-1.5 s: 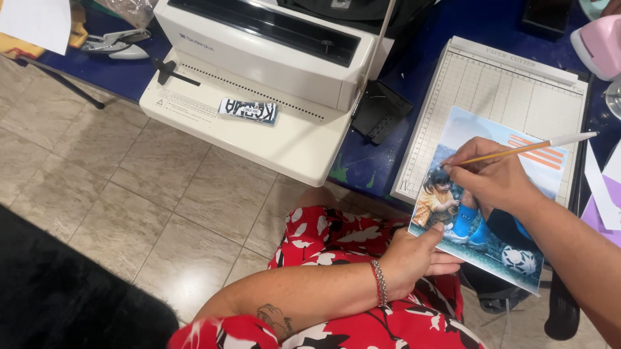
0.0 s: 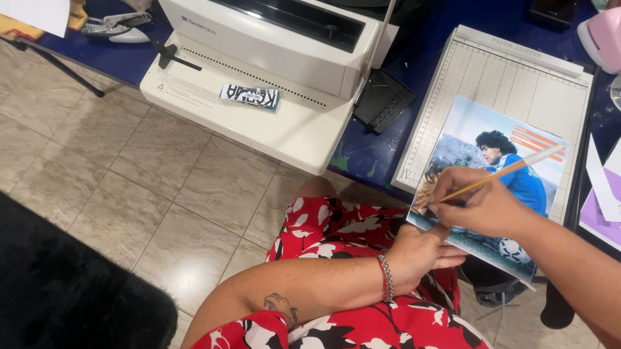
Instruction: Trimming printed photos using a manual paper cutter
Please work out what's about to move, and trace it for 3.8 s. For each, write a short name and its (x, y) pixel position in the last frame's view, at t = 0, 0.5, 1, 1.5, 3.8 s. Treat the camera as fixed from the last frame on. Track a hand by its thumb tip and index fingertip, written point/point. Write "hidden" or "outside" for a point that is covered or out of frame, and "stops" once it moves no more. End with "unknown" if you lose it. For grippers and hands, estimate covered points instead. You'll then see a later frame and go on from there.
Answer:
printed photo of footballer in blue: (490, 189) (492, 189) (492, 187) (572, 153) (498, 164)
orange pen with white cap: (502, 174) (499, 181) (536, 170) outside hidden
left hand: (452, 223)/(457, 221) (453, 223)/(454, 213) (451, 217)/(456, 219) (474, 214)/(474, 206) (414, 163)/(408, 158)
right hand: (435, 207)/(438, 204) (437, 209)/(436, 208) (454, 193)/(461, 187) (589, 200)/(608, 186) outside

